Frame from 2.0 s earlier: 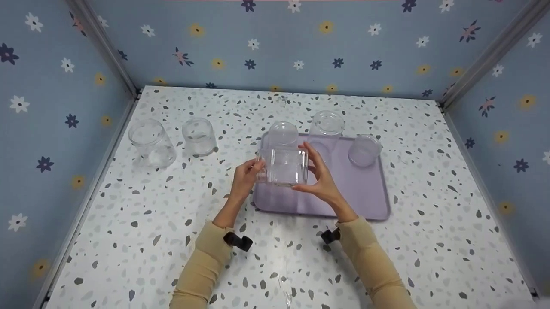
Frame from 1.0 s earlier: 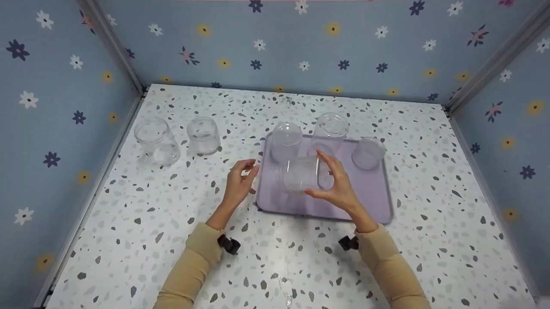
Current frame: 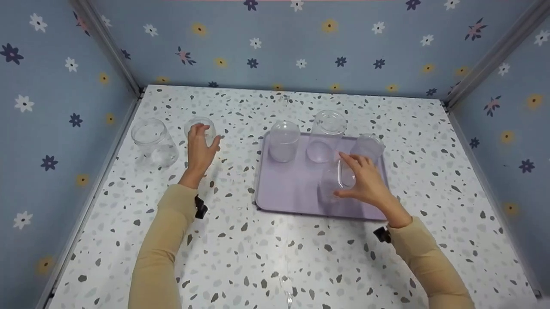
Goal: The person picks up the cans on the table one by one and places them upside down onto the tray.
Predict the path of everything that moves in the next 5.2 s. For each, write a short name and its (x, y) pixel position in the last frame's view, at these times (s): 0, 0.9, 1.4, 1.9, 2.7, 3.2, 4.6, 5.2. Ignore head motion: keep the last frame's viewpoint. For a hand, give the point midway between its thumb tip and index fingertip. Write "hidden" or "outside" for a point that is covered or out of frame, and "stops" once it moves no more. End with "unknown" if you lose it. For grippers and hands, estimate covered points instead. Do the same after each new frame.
clear square plastic jar: (341, 179) (364, 183) (371, 184) (372, 184) (372, 185) (377, 186) stops
short clear round jar: (201, 135) (201, 135) (203, 136) (203, 136) (201, 136) (202, 136) (246, 148) (273, 158)
left hand: (210, 128) (194, 120) (198, 119) (200, 120) (197, 121) (197, 120) (230, 135) (251, 145)
right hand: (331, 170) (351, 173) (359, 173) (361, 173) (360, 171) (356, 163) (330, 157) (314, 161)

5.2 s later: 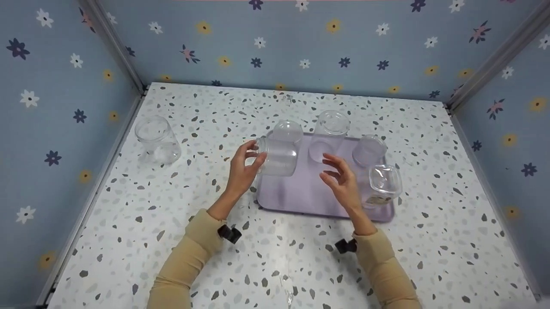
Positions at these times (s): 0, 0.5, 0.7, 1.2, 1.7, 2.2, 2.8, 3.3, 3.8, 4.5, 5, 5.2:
short clear round jar: (277, 157) (285, 166) (288, 168) (296, 174) (296, 176) (299, 178) (311, 182) (317, 188) (322, 189) (325, 186) stops
left hand: (255, 144) (263, 153) (267, 157) (272, 162) (274, 161) (272, 162) (256, 160) (231, 149) (210, 135) (178, 120) (159, 119) (156, 120)
right hand: (317, 160) (310, 160) (307, 161) (303, 166) (301, 167) (303, 168) (308, 174) stops

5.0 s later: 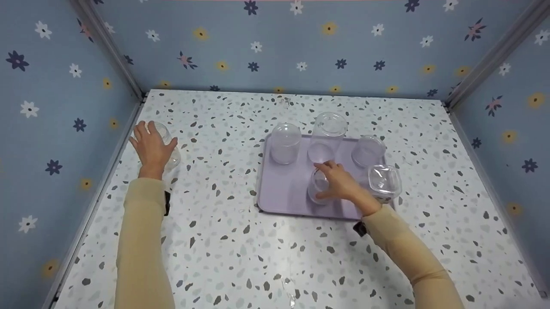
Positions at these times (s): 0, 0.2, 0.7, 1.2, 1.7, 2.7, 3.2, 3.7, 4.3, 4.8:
tall clear round jar: (158, 146) (158, 146) (158, 146) (158, 146) (163, 148) (197, 151) (219, 155) (235, 158) (262, 166) (274, 167)
left hand: (158, 126) (154, 127) (149, 126) (149, 125) (155, 126) (188, 132) (205, 139) (218, 144) (239, 152) (245, 151)
right hand: (310, 176) (310, 176) (310, 175) (309, 175) (311, 170) (311, 164) (306, 162) (301, 162) (292, 165) (294, 165)

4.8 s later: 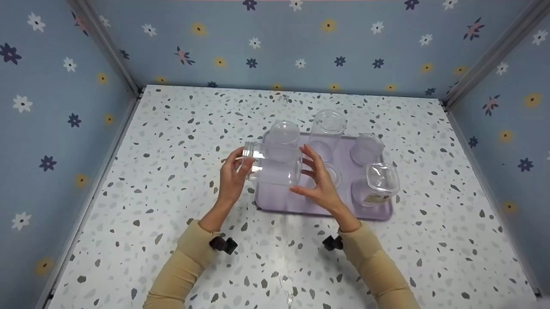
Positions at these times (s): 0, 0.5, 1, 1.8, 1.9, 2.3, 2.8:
tall clear round jar: (272, 165) (278, 166) (279, 167) (287, 168) (285, 169) (282, 173) (280, 174)
left hand: (243, 148) (249, 153) (247, 153) (235, 152) (235, 151) (232, 144) (232, 140)
right hand: (292, 163) (293, 161) (291, 159) (281, 153) (279, 155) (271, 159) (267, 161)

